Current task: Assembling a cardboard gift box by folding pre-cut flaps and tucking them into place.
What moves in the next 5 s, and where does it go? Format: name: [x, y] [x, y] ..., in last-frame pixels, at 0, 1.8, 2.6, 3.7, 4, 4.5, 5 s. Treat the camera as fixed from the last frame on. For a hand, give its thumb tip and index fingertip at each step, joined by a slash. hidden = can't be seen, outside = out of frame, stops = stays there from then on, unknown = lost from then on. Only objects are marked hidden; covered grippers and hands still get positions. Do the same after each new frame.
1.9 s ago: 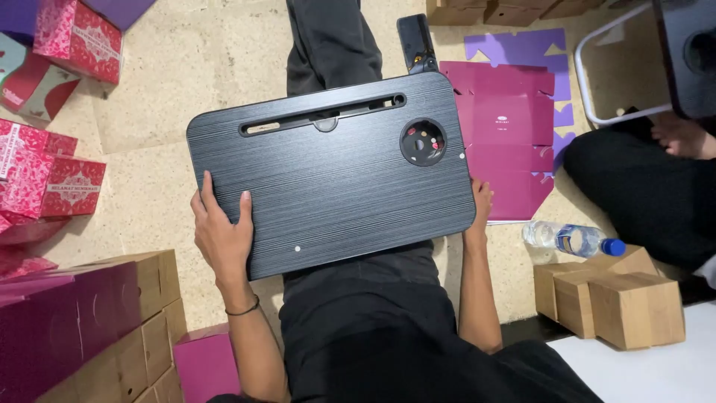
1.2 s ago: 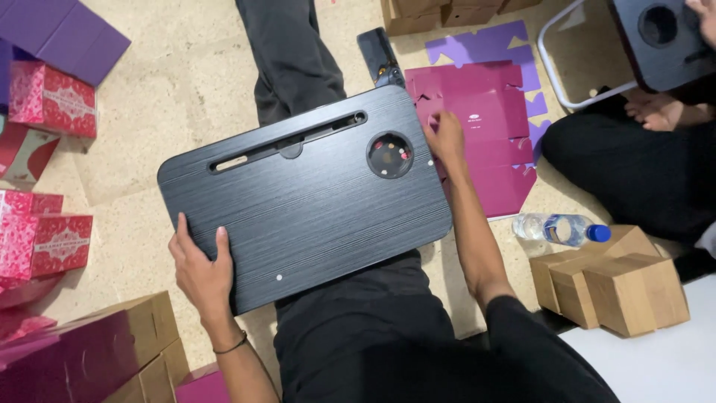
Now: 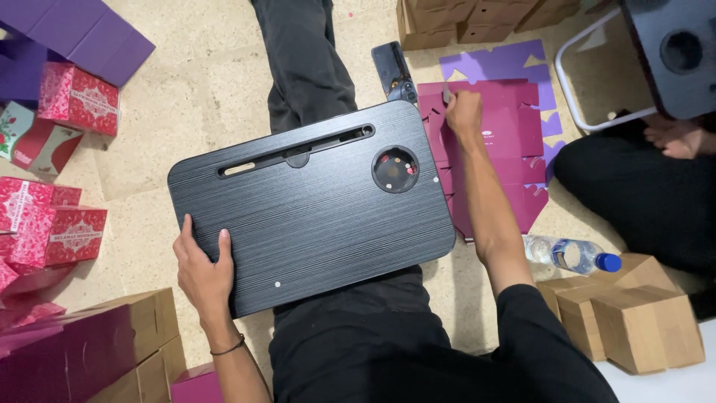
magenta and white die-cut cardboard box blank: [488, 154] [541, 110] [292, 203] [248, 215] [251, 213] [237, 225] [237, 225]
left hand: [223, 232]/[187, 216] [389, 214]/[386, 205] [180, 232]/[191, 227] [276, 252]/[280, 240] [301, 249]/[322, 233] [314, 255]/[311, 245] [327, 239]/[311, 242]

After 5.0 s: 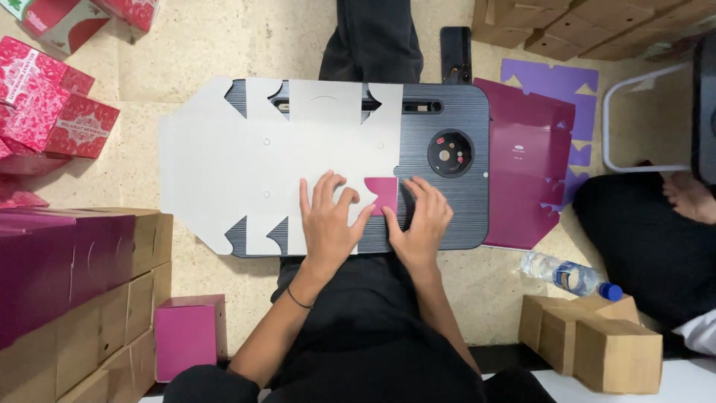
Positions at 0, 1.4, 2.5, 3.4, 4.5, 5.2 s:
magenta and white die-cut cardboard box blank: [286, 166] [289, 164] [339, 168] stops
left hand: [372, 206]/[356, 204] [346, 215]/[353, 201] [369, 256]/[375, 227] [368, 197]/[354, 169] [367, 199]/[358, 200] [368, 197]/[354, 193]
right hand: [383, 206]/[405, 184] [409, 219]/[401, 198] [443, 194]/[456, 197] [427, 198]/[436, 190] [414, 199]/[420, 198] [371, 204]/[385, 200]

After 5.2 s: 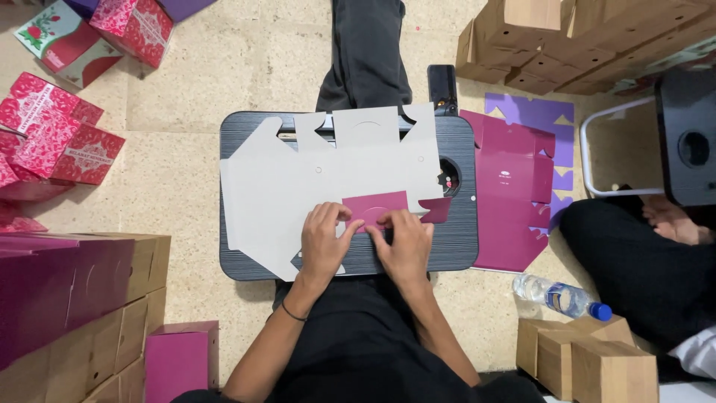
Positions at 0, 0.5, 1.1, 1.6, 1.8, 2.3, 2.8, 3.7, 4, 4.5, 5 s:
magenta and white die-cut cardboard box blank: [336, 190] [335, 190] [335, 190] [335, 193] [335, 191] [359, 195] [359, 194] [351, 197] [348, 194] [348, 191] [358, 190]
left hand: [364, 222]/[350, 218] [361, 219]/[353, 218] [357, 218]/[352, 219] [328, 294]/[325, 227] [323, 286]/[328, 228] [360, 282]/[361, 239] [331, 267]/[344, 249] [337, 234]/[335, 222] [334, 230]/[315, 204] [329, 221]/[306, 194] [329, 230]/[313, 198]
right hand: [367, 228]/[380, 224] [360, 233]/[375, 223] [388, 223]/[394, 218] [391, 222]/[382, 220] [389, 226]/[375, 223] [403, 231]/[396, 225] [372, 236]/[391, 225] [377, 233]/[382, 225] [352, 226]/[367, 223] [334, 230]/[366, 199] [361, 225]/[371, 203]

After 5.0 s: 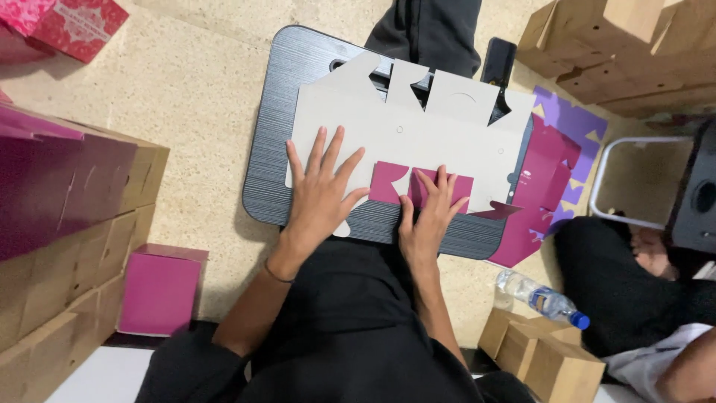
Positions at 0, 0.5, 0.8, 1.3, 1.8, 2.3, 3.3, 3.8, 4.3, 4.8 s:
magenta and white die-cut cardboard box blank: [412, 157] [445, 159] [459, 166] [461, 161] [462, 162] [464, 162] [469, 161] stops
left hand: [371, 191]/[363, 153] [369, 247]/[390, 193] [391, 251]/[408, 202] [395, 208]/[405, 193] [402, 196]/[406, 171] [398, 190]/[385, 148] [366, 186]/[380, 148] [368, 174]/[385, 150] [371, 143]/[382, 121] [388, 101]/[373, 77]
right hand: [400, 194]/[418, 173] [440, 197]/[454, 188] [448, 207]/[435, 205] [437, 203]/[433, 192] [424, 201]/[430, 191] [408, 193]/[425, 188] [400, 195]/[403, 156] [372, 179]/[403, 146] [358, 182]/[410, 140] [346, 187]/[407, 138]

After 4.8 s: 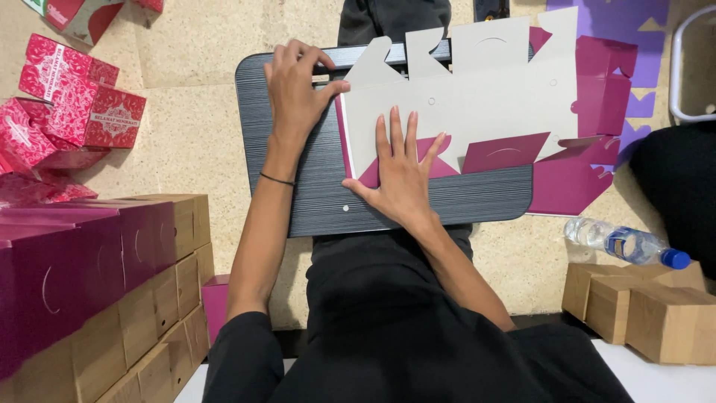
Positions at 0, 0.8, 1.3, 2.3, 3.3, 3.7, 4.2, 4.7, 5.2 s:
magenta and white die-cut cardboard box blank: [459, 119] [460, 118] [460, 118] [406, 136] [298, 98] [321, 139] [332, 150] stops
left hand: [352, 85]/[329, 69] [360, 158]/[319, 87] [361, 171]/[328, 96] [311, 176]/[282, 150] [382, 209]/[359, 181] [379, 212]/[373, 196] [398, 173]/[395, 173] stops
right hand: [339, 182]/[380, 116] [340, 180]/[379, 114] [341, 187]/[378, 115] [345, 269]/[322, 225] [366, 208]/[362, 185] [414, 176]/[415, 180] [429, 168]/[439, 164] [400, 173]/[455, 132] [414, 170]/[479, 128]

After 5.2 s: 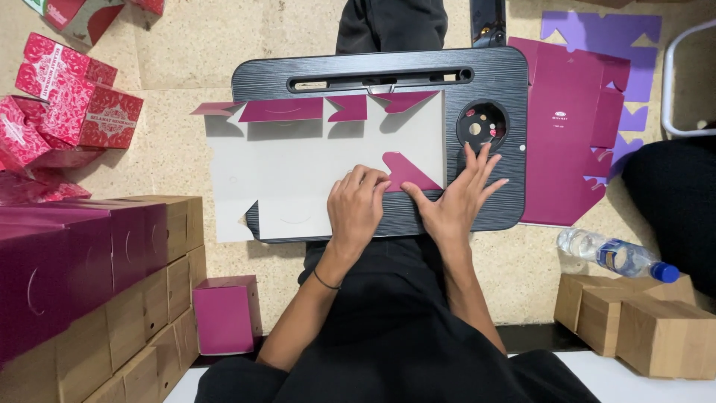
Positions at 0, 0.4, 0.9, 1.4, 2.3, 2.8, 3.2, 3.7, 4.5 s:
magenta and white die-cut cardboard box blank: [324, 160] [324, 161] [362, 166] [361, 174] [362, 169] [360, 168] [361, 168] [358, 172] [408, 170]
left hand: [388, 183]/[387, 182] [387, 186]/[386, 182] [394, 241]/[400, 201] [396, 208]/[394, 205] [391, 197]/[385, 170] [379, 200]/[387, 172] [378, 200]/[384, 171] [392, 206]/[368, 154] [388, 242]/[408, 204]
right hand: [403, 184]/[468, 144] [430, 181]/[482, 150] [468, 176]/[488, 171] [431, 182]/[427, 180] [404, 197]/[416, 193] [403, 197]/[415, 190] [403, 196]/[415, 189] [400, 196]/[415, 190] [446, 198]/[459, 200]

